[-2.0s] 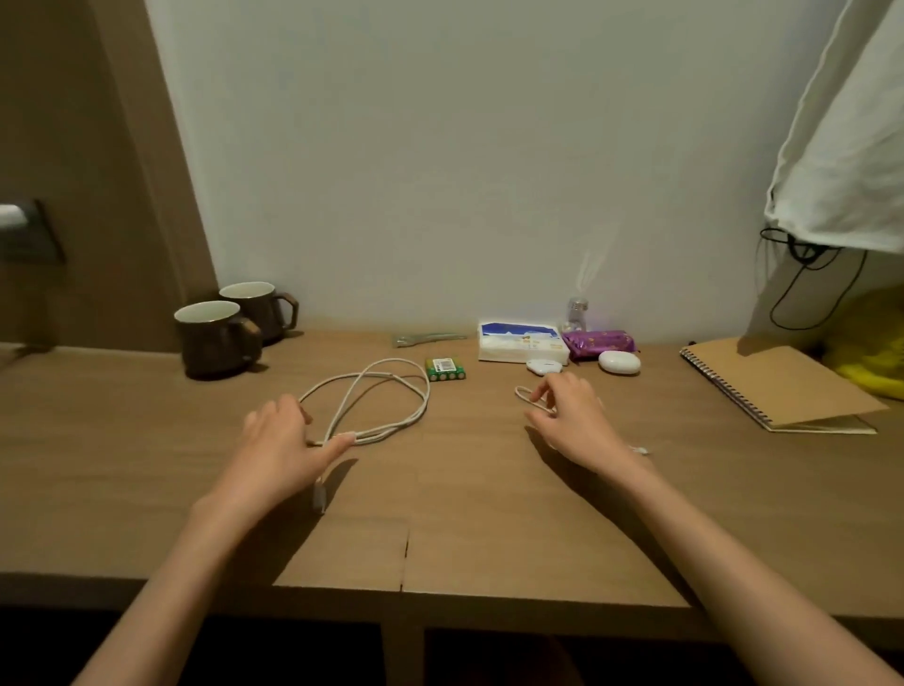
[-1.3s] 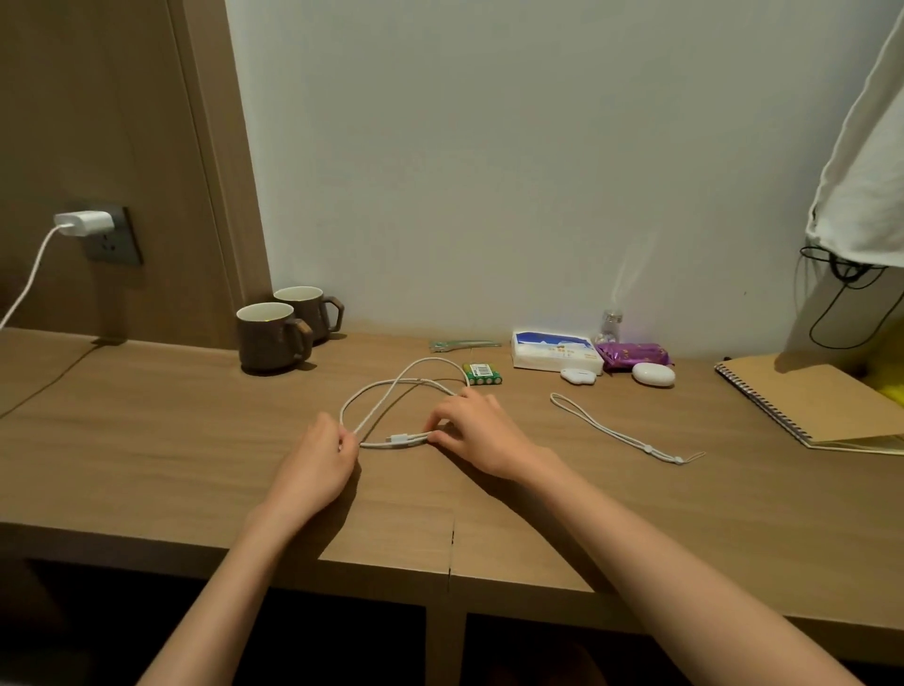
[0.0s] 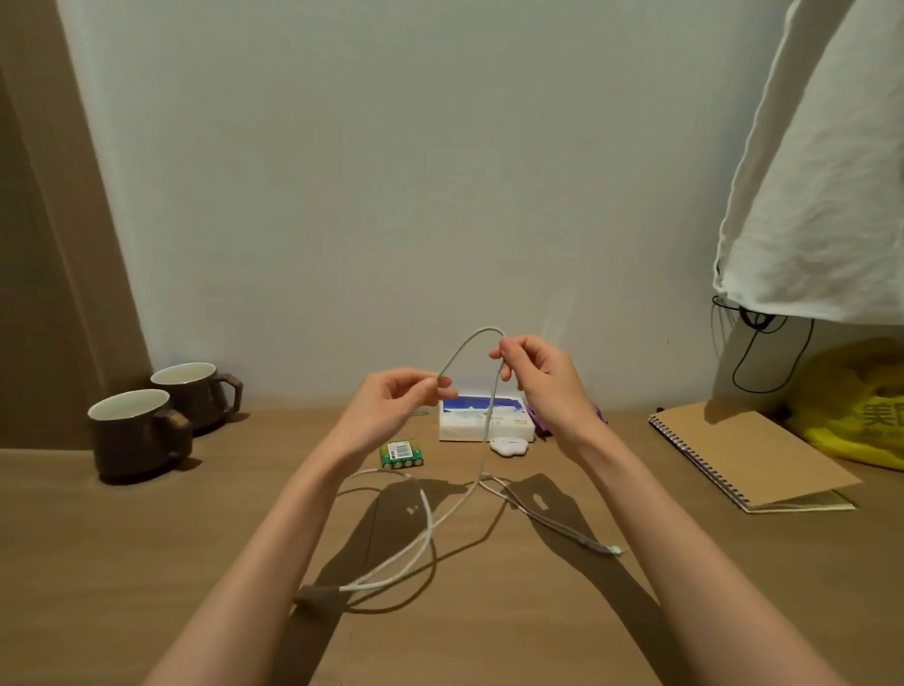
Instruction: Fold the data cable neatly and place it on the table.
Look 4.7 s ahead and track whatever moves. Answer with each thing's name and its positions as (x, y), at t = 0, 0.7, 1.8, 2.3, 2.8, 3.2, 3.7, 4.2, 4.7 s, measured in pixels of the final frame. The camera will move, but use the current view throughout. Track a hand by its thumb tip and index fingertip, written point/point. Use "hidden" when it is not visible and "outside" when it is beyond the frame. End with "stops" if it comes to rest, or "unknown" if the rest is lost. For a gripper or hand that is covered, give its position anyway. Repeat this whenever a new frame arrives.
white data cable: (459, 424) (487, 440) (479, 450) (448, 458) (442, 461) (436, 444) (444, 455) (445, 466) (468, 419)
left hand: (438, 377)/(453, 377) (488, 451)/(497, 458) (463, 444)/(473, 470) (425, 435)/(430, 449) (418, 423)/(419, 420) (406, 417)/(408, 412) (432, 449)/(444, 422) (438, 457)/(446, 452) (420, 419)/(425, 410)
right hand: (506, 337)/(488, 353) (524, 376)/(512, 386) (502, 392)/(490, 395) (471, 422)/(454, 431) (435, 449)/(415, 454) (446, 452)/(419, 459) (448, 447)/(441, 475) (447, 458)/(428, 478) (479, 413)/(461, 428)

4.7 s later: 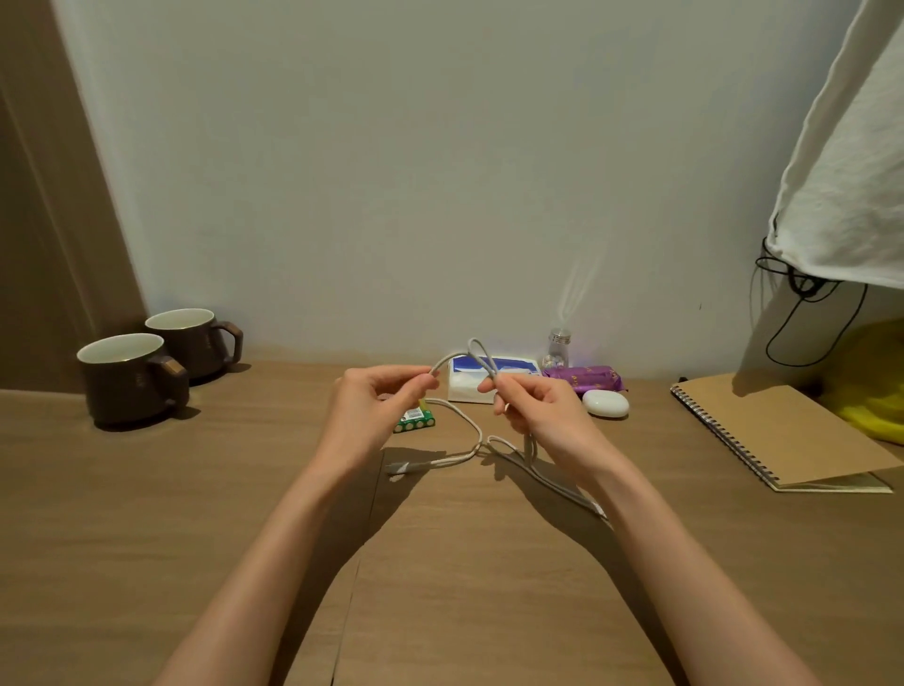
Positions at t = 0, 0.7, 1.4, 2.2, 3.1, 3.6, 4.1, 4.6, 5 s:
white data cable: (482, 379) (437, 402) (504, 400) (541, 361) (499, 385) (485, 420) (467, 385) (462, 392) (459, 420)
left hand: (430, 377)/(435, 368) (428, 383)/(429, 374) (455, 438)/(468, 429) (424, 345)/(444, 310) (449, 433)/(445, 425) (465, 420)/(467, 408) (453, 400)/(451, 388) (446, 401)/(441, 356) (430, 440)/(453, 408)
right hand: (495, 374)/(474, 389) (443, 400)/(423, 405) (506, 354)/(486, 363) (549, 329)/(534, 343) (498, 388)/(488, 406) (470, 402)/(460, 413) (468, 396)/(462, 417) (467, 406)/(466, 428) (464, 422)/(471, 449)

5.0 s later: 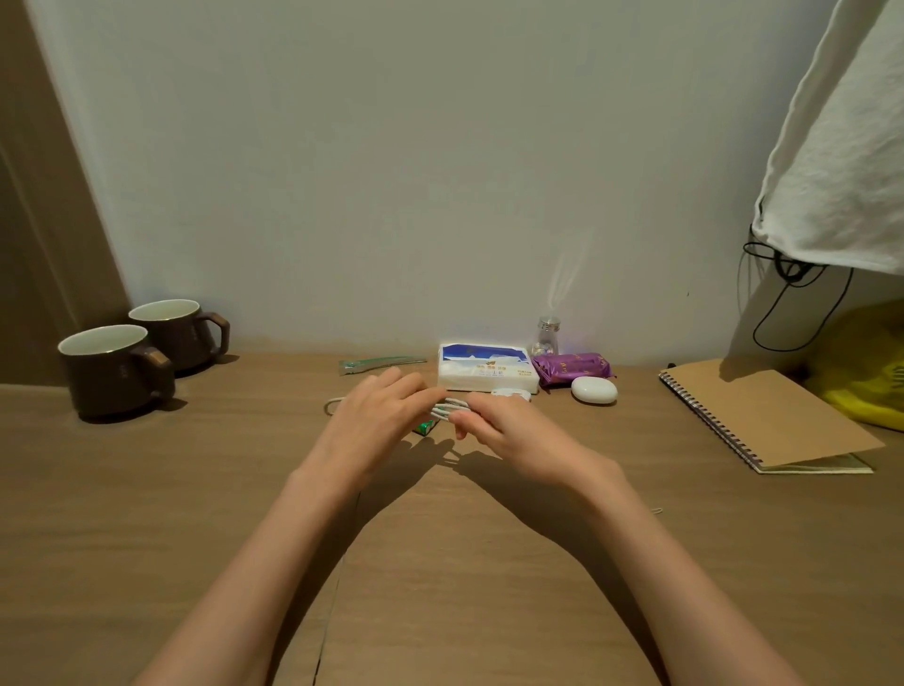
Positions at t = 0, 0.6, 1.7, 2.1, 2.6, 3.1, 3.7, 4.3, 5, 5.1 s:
white data cable: (446, 407) (478, 359) (433, 368) (509, 343) (535, 353) (527, 336) (482, 424) (474, 413) (456, 367) (454, 370)
left hand: (417, 428)/(440, 395) (424, 373)/(435, 356) (416, 349)/(420, 339) (456, 388)/(475, 380) (478, 418)/(496, 421) (443, 385)/(448, 351) (450, 441)/(460, 429) (469, 424)/(463, 435) (426, 381)/(430, 410) (433, 387)/(434, 416)
right hand: (450, 409)/(458, 436) (484, 369)/(496, 397) (425, 387)/(414, 407) (497, 331)/(485, 353) (533, 322)/(514, 335) (518, 345)/(509, 360) (469, 435)/(474, 457) (473, 411)/(488, 416) (510, 355)/(510, 352) (513, 344)/(508, 341)

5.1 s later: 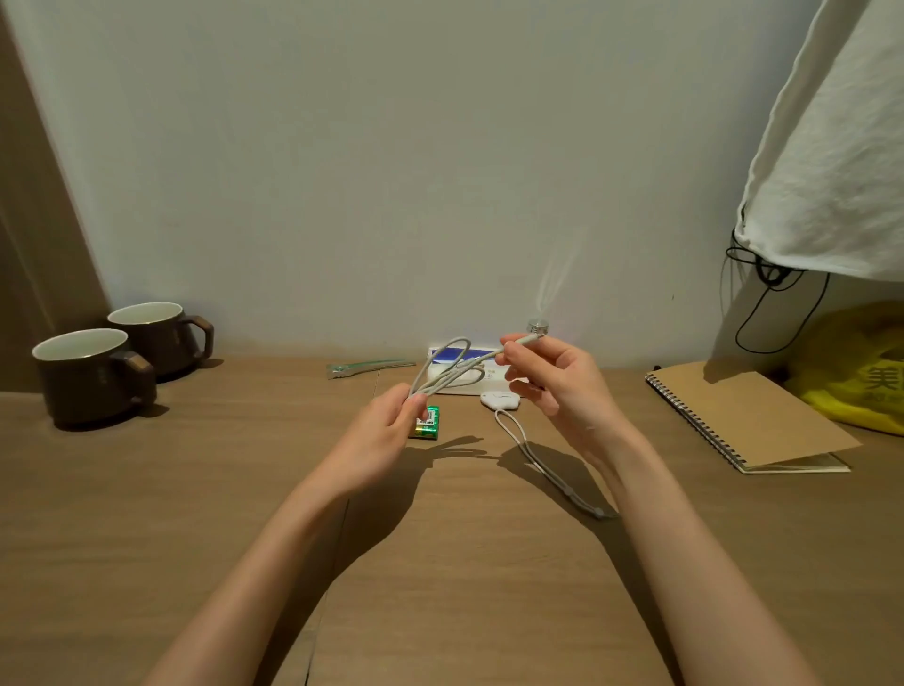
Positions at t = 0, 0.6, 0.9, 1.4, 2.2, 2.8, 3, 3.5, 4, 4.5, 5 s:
white data cable: (445, 373) (449, 369) (448, 373) (436, 383) (425, 383) (451, 401) (434, 399) (447, 417) (465, 417) (442, 389) (441, 383)
white wrist lanyard: (544, 468) (544, 468) (544, 468) (544, 468) (544, 468) (544, 468) (544, 468) (544, 468) (544, 468) (545, 469) (541, 432)
left hand: (424, 390)/(425, 419) (430, 387)/(431, 417) (428, 387)/(434, 414) (423, 392)/(429, 421) (411, 394)/(418, 426) (439, 413)/(444, 446) (432, 406)/(429, 442) (447, 424)/(448, 438) (443, 424)/(440, 450) (425, 406)/(426, 438) (419, 404)/(422, 429)
right hand: (504, 347)/(499, 345) (504, 369)/(490, 326) (494, 371)/(500, 363) (488, 389)/(468, 372) (459, 400)/(467, 355) (480, 387)/(462, 352) (448, 433)/(433, 355) (460, 423)/(446, 396) (472, 435)/(458, 382) (516, 448)/(542, 455) (540, 402)/(538, 406)

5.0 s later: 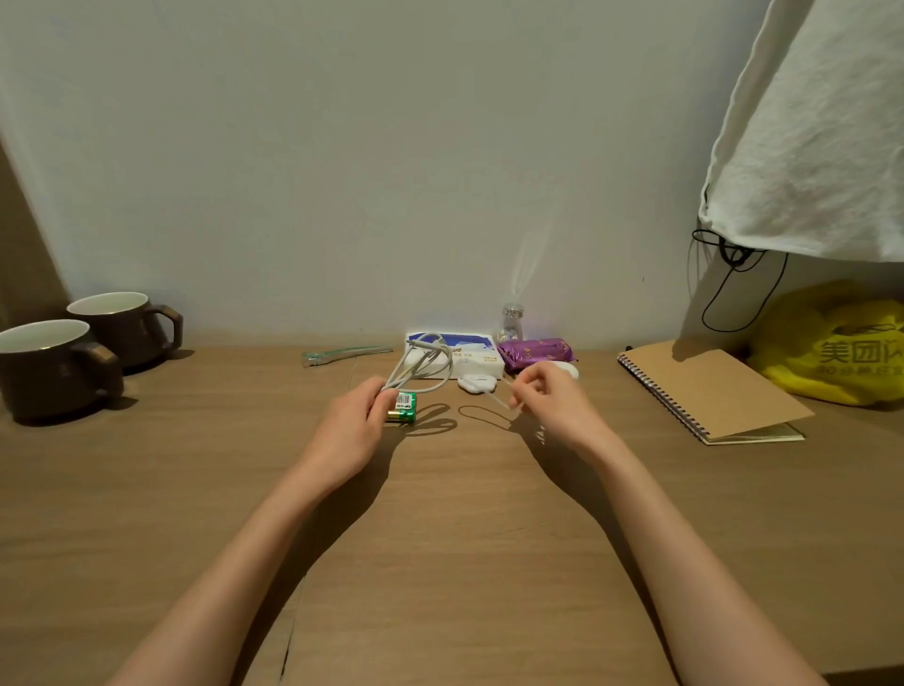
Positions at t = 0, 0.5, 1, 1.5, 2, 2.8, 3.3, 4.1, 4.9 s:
white data cable: (417, 366) (442, 397) (420, 410) (394, 363) (348, 359) (395, 365) (375, 357) (369, 352) (388, 366)
white wrist lanyard: (514, 410) (478, 359) (428, 397) (430, 390) (408, 373) (418, 375) (396, 370) (428, 413) (412, 395)
left hand: (395, 387)/(398, 412) (419, 408)/(416, 433) (407, 410)/(403, 434) (386, 381)/(393, 402) (359, 378)/(364, 376) (426, 380)/(430, 398) (405, 369)/(402, 383) (392, 366)/(387, 388) (400, 381)/(405, 401)
right hand: (514, 382)/(512, 387) (490, 358)/(482, 355) (442, 394)/(430, 389) (454, 400)/(449, 399) (476, 376)/(463, 388) (430, 377)/(434, 375) (442, 376)/(436, 382) (466, 381)/(464, 385) (429, 402)/(429, 437)

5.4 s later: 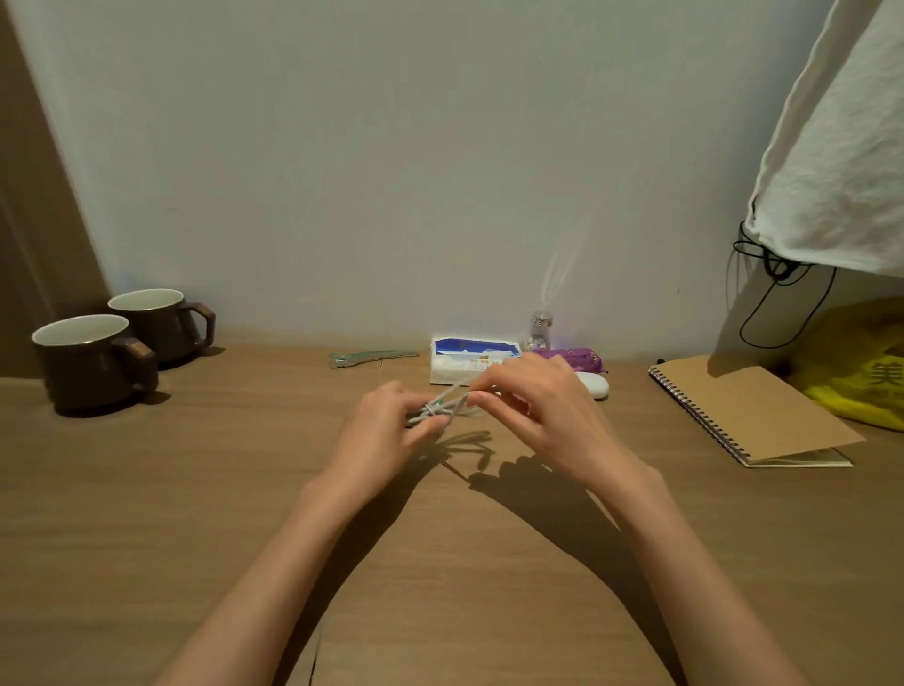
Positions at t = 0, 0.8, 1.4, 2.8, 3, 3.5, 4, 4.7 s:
white data cable: (438, 409) (427, 373) (467, 427) (444, 369) (436, 384) (446, 389) stops
white wrist lanyard: (451, 393) (431, 394) (462, 414) (441, 378) (435, 378) (446, 375) (454, 377) (449, 387)
left hand: (445, 412)/(450, 397) (429, 386)/(425, 389) (457, 433)/(464, 416) (443, 370)/(450, 353) (440, 371)/(444, 357) (448, 373)/(456, 355) (454, 380)/(465, 374) (451, 385)/(458, 366)
right hand: (471, 393)/(472, 399) (462, 418)/(449, 429) (478, 373)/(476, 375) (454, 385)/(455, 366) (445, 394)/(447, 368) (458, 388)/(455, 363) (460, 380)/(459, 381) (458, 392)/(456, 376)

